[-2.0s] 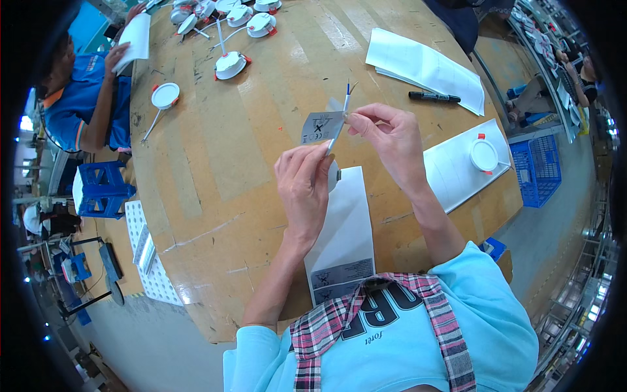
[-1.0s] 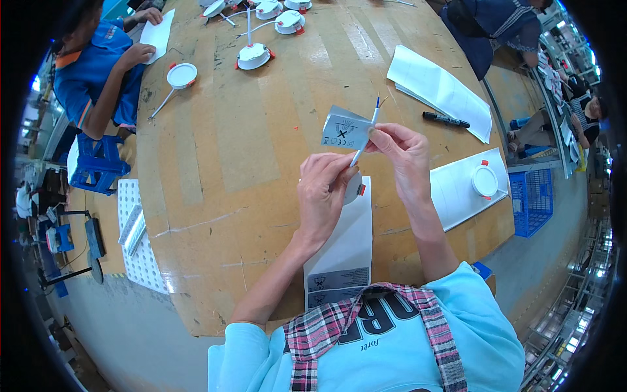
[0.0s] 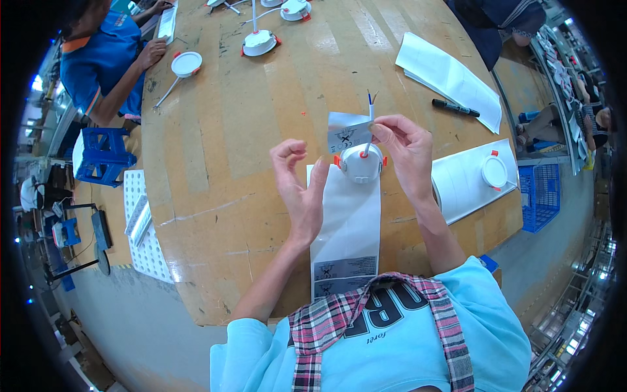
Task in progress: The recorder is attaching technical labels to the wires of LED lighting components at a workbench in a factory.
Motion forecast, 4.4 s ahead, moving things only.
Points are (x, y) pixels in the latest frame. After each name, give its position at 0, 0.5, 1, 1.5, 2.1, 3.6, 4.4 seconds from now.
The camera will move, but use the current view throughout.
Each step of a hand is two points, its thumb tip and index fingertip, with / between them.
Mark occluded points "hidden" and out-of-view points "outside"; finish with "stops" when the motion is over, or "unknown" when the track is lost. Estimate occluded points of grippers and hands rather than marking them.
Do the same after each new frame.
white round downlight with red clips and wire: (361, 163) (360, 169) (357, 180) (351, 184) (346, 187) (339, 189) (339, 205)
silver printed label: (349, 132) (347, 135) (347, 141) (342, 147) (339, 149) (342, 156) (344, 170)
left hand: (325, 157)/(308, 141) (337, 144)/(327, 144) (333, 147)/(328, 147) (327, 147)/(323, 148) (322, 147)/(319, 149) (326, 148)/(319, 152) (326, 159)/(320, 159)
right hand: (373, 126)/(369, 124) (372, 128)/(367, 128) (369, 136)/(365, 137) (364, 140)/(359, 142) (361, 145)/(358, 145) (363, 161)/(363, 157) (369, 173)/(363, 168)

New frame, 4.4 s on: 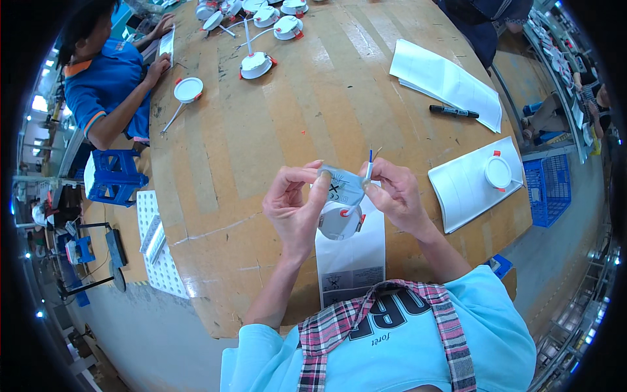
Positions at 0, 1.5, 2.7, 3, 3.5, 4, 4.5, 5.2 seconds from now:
white round downlight with red clips and wire: (339, 220) (342, 205) (345, 199) (382, 170) (358, 180) (360, 165) (367, 126) (367, 114)
silver printed label: (342, 186) (343, 171) (344, 156) (401, 124) (350, 136) (353, 125) (364, 73) (366, 65)
left hand: (324, 177)/(318, 178) (325, 162)/(322, 149) (342, 160)/(341, 166) (257, 147)/(266, 159) (350, 146)/(350, 148) (341, 113)/(344, 112) (310, 128)/(316, 123) (323, 212)/(305, 189)
right hand: (366, 187)/(361, 183) (371, 173)/(364, 170) (360, 161)/(364, 158) (398, 139)/(399, 132) (367, 137)/(367, 142) (367, 123)/(366, 129) (383, 73)/(378, 78) (391, 87)/(395, 75)

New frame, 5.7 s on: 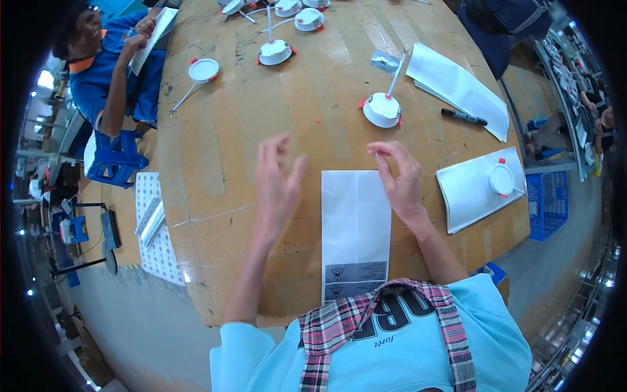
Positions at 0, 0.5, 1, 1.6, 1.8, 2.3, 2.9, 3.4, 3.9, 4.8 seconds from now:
white round downlight with red clips and wire: (274, 53) (270, 67) (294, 171) stops
silver printed label: (356, 272) (356, 272) (356, 272) (356, 272) (356, 272) (341, 278) (342, 285) (343, 277) (387, 265) (316, 177)
left hand: (300, 159)/(282, 137) (287, 72)/(259, 62) (305, 184)/(271, 160) (317, 256)/(298, 234) (324, 262)/(312, 240) (324, 263)/(313, 237) (322, 268)/(309, 237) (324, 264)/(313, 238) (322, 263)/(312, 237) (303, 181)/(304, 171)
right hand: (377, 157)/(374, 147) (369, 165)/(363, 159) (349, 148)/(340, 142) (354, 264)/(349, 258) (346, 274)/(346, 266) (338, 276)/(341, 267) (335, 279)/(342, 272) (342, 278)/(341, 272) (389, 262)/(390, 251) (341, 177)/(338, 159)

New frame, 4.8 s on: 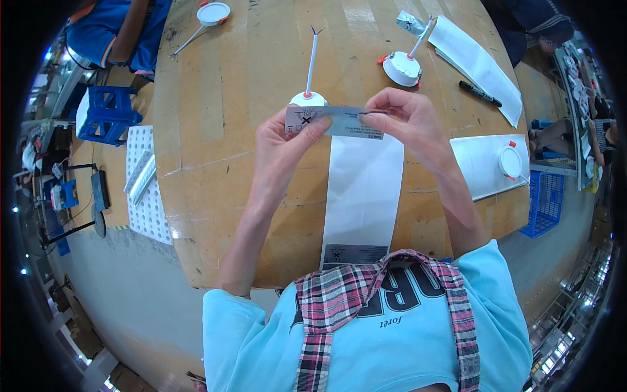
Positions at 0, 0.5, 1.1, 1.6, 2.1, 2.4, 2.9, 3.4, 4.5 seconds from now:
white round downlight with red clips and wire: (308, 102) (308, 102) (310, 115) (309, 117) (308, 116) (309, 117) (309, 118) stops
silver printed label: (335, 122) (315, 72) (316, 63) stops
left hand: (326, 120)/(325, 112) (303, 66)/(295, 57) (306, 51)/(304, 54) (304, 53)/(303, 57) (304, 53)/(303, 54) (305, 53)/(304, 56) (305, 53)/(304, 55) (303, 56)/(306, 56) (311, 67)/(310, 58)
right hand: (365, 122)/(362, 105) (340, 68)/(339, 67) (338, 59)/(337, 55) (338, 59)/(335, 56) (337, 57)/(334, 55) (338, 59)/(334, 56) (337, 61)/(335, 57) (336, 63)/(336, 54) (352, 51)/(357, 37)

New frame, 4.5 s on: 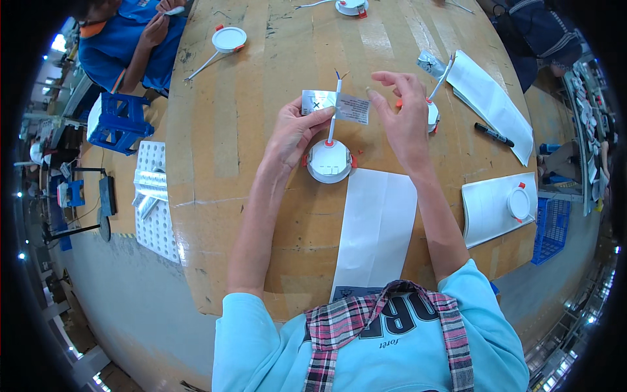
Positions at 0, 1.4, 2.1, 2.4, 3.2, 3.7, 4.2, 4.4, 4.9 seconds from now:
white round downlight with red clips and wire: (329, 162) (352, 163) (359, 166) (363, 168) (371, 170) (374, 170) (362, 174) stops
silver printed label: (335, 106) (340, 109) (344, 114) (346, 118) (350, 119) (360, 118) (352, 128) stops
left hand: (331, 109)/(329, 97) (358, 142)/(352, 140) (364, 147)/(357, 145) (367, 150)/(360, 147) (374, 154)/(366, 144) (376, 157)/(369, 141) (339, 125)/(335, 120) (338, 125)/(337, 126) (331, 118)/(332, 118)
right hand: (373, 94)/(378, 79) (373, 112)/(372, 105) (373, 114)/(370, 106) (373, 115)/(371, 107) (376, 116)/(374, 111) (386, 114)/(384, 110) (380, 121)/(376, 116) stops

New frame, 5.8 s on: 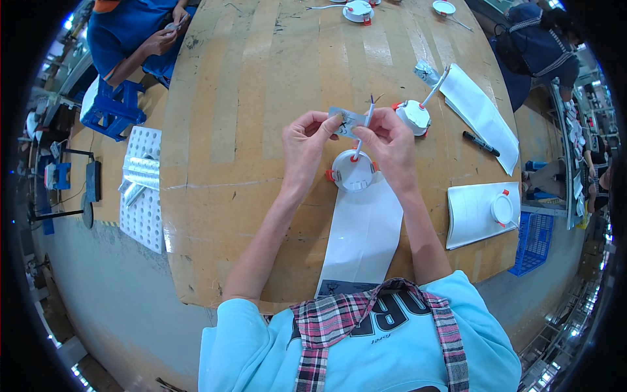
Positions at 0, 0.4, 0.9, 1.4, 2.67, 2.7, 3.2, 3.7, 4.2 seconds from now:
white round downlight with red clips and wire: (353, 171) (363, 156) (367, 152) (377, 101) (377, 101) (377, 101) (377, 101) (377, 101) hidden
silver printed label: (348, 122) (371, 107) (374, 99) (388, 59) (388, 59) (388, 59) (388, 59) (388, 59) hidden
long white label backing sheet: (361, 235) (361, 235) (361, 235) (361, 235) (362, 230) (361, 229) (350, 235) (350, 230) (350, 219)
left hand: (340, 116)/(341, 119) (339, 126)/(323, 105) (367, 172)/(367, 131) (369, 150)/(361, 117) (329, 247)/(325, 256) (329, 248)/(325, 258) (321, 259)/(316, 267) (327, 248)/(329, 253) (325, 244)/(334, 251)
right hand: (358, 125)/(363, 123) (381, 113)/(387, 112) (389, 111)/(389, 103) (478, 107)/(474, 98) (387, 219)/(387, 211) (381, 227)/(382, 220) (375, 243)/(386, 223) (376, 233)/(383, 216) (347, 268)/(344, 261)

